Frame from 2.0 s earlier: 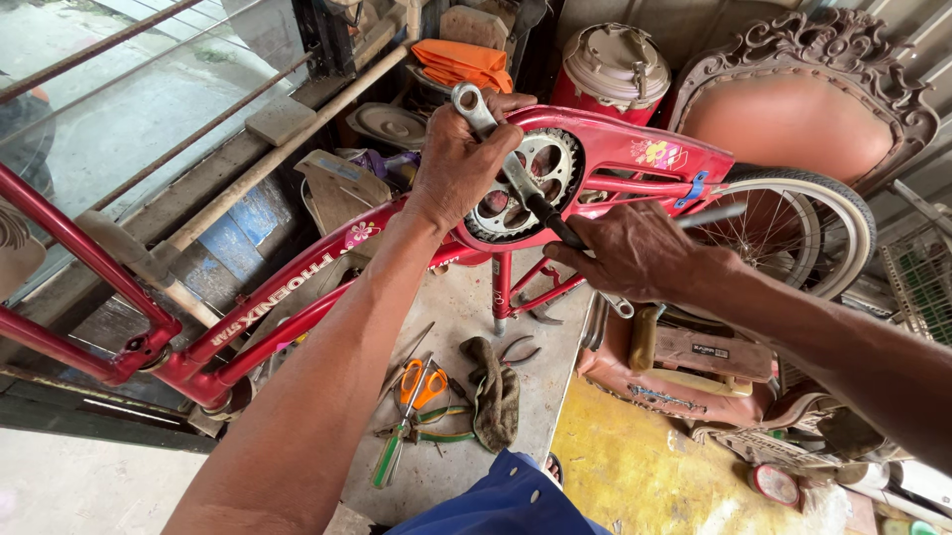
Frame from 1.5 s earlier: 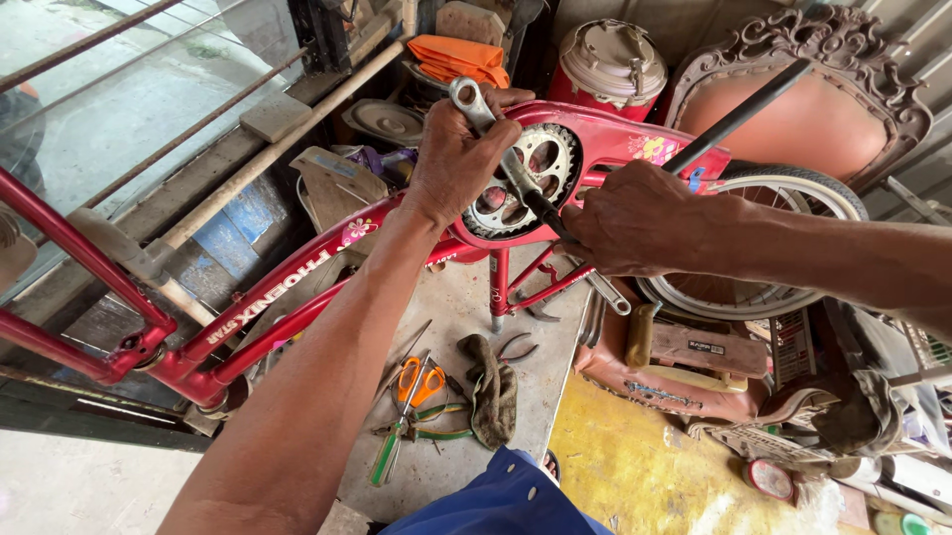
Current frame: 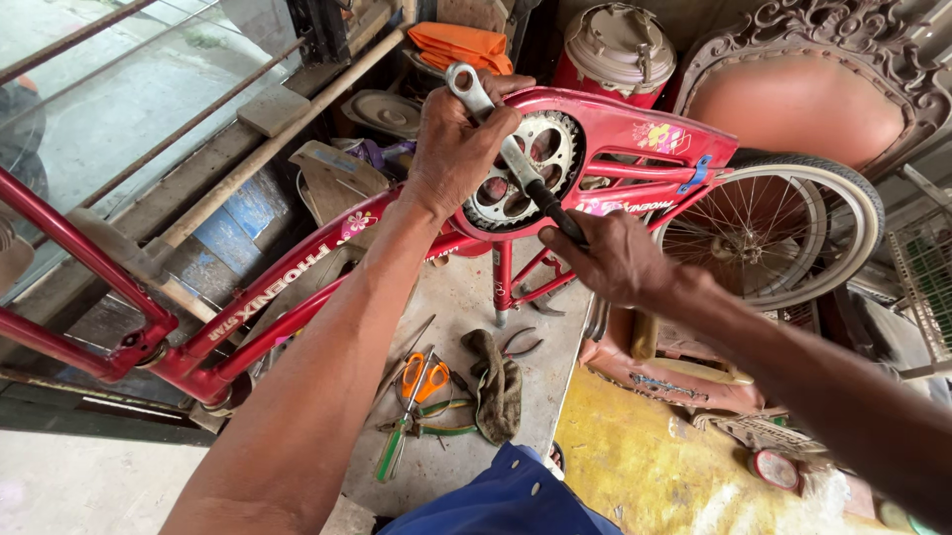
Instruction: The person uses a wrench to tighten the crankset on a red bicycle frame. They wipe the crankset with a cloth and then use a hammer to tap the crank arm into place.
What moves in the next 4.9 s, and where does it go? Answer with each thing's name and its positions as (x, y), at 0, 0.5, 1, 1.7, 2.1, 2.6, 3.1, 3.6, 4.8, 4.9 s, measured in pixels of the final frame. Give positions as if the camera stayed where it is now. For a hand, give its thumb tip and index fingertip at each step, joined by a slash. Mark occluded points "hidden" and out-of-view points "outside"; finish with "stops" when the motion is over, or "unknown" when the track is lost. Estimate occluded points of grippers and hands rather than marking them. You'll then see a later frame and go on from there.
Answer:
black L-shaped socket wrench: (573, 230) (563, 257) (518, 288) (572, 234) (593, 244) (647, 206) (594, 231) (542, 277) (514, 285) (513, 287)
left hand: (513, 112)/(522, 116) (512, 117)/(524, 108) (514, 117)/(534, 92) (517, 121)/(522, 119) (515, 122)/(520, 128) (518, 123)/(507, 135) (517, 115)/(506, 130) (513, 112)/(530, 94) (511, 115)/(489, 137) (511, 118)/(496, 130)
right hand: (549, 234)/(581, 254) (553, 217)/(539, 260) (583, 205)/(544, 241) (551, 244)/(585, 268) (549, 246)/(587, 251) (561, 248)/(599, 229) (553, 239)/(591, 235) (559, 207)/(535, 249) (576, 195)/(539, 236) (576, 196)/(539, 237)

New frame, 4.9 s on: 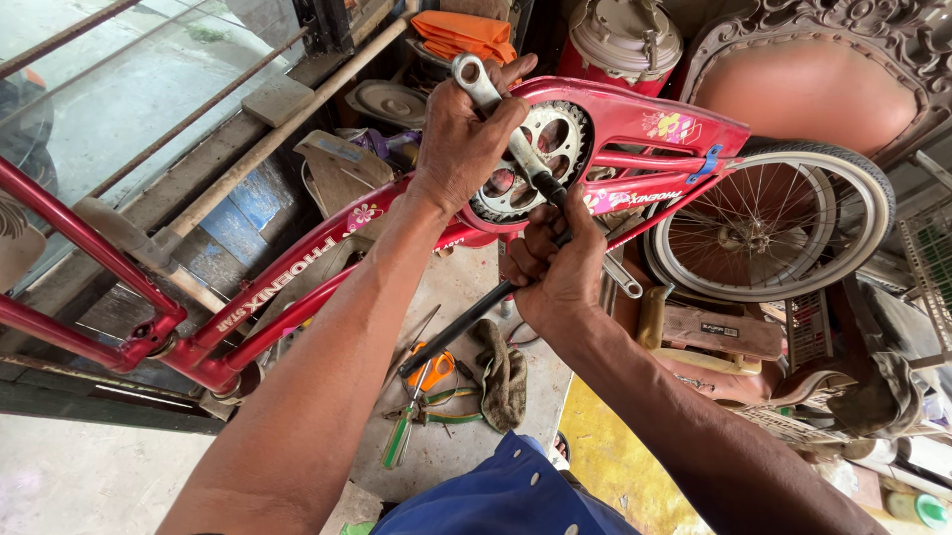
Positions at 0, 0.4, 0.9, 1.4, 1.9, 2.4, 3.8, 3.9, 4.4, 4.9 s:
black L-shaped socket wrench: (521, 276) (532, 278) (575, 269) (634, 211) (639, 196) (642, 186) (579, 226) stops
left hand: (517, 104)/(503, 116) (520, 105)/(533, 68) (516, 91)/(512, 83) (514, 94)/(507, 75) (516, 97)/(508, 77) (516, 95)/(511, 80) (510, 89)/(498, 85) (507, 77)/(499, 73) (486, 129)/(474, 94) (483, 148)/(459, 105)
right hand: (584, 183)/(547, 225) (578, 190)/(555, 209) (588, 195)/(581, 209) (571, 217)/(573, 181) (561, 218)/(554, 179) (569, 214)/(555, 182) (586, 249)/(588, 259) stops

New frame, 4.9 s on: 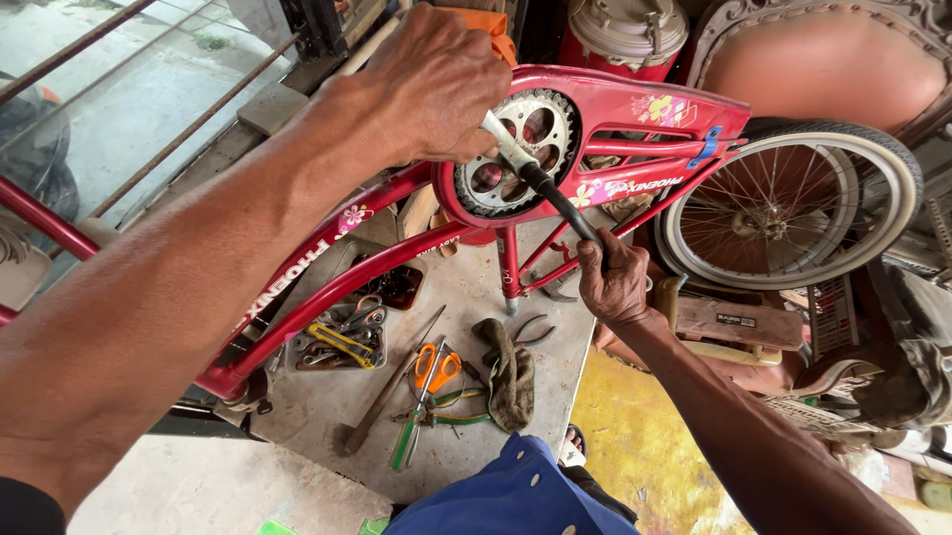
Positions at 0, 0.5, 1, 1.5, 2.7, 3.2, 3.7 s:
black L-shaped socket wrench: (574, 218) (569, 216) (565, 220) (561, 223) (586, 203) (520, 302) (447, 382)
left hand: (474, 145)/(447, 102) (476, 153)/(450, 118) (479, 152)/(455, 116) (482, 157)/(448, 121) (476, 156)/(449, 132) unknown
right hand: (579, 241)/(589, 254) (576, 241)/(581, 253) (568, 246)/(565, 261) (565, 252)/(559, 274) (552, 187)/(566, 189) (493, 308)/(496, 291) (431, 418)/(426, 394)

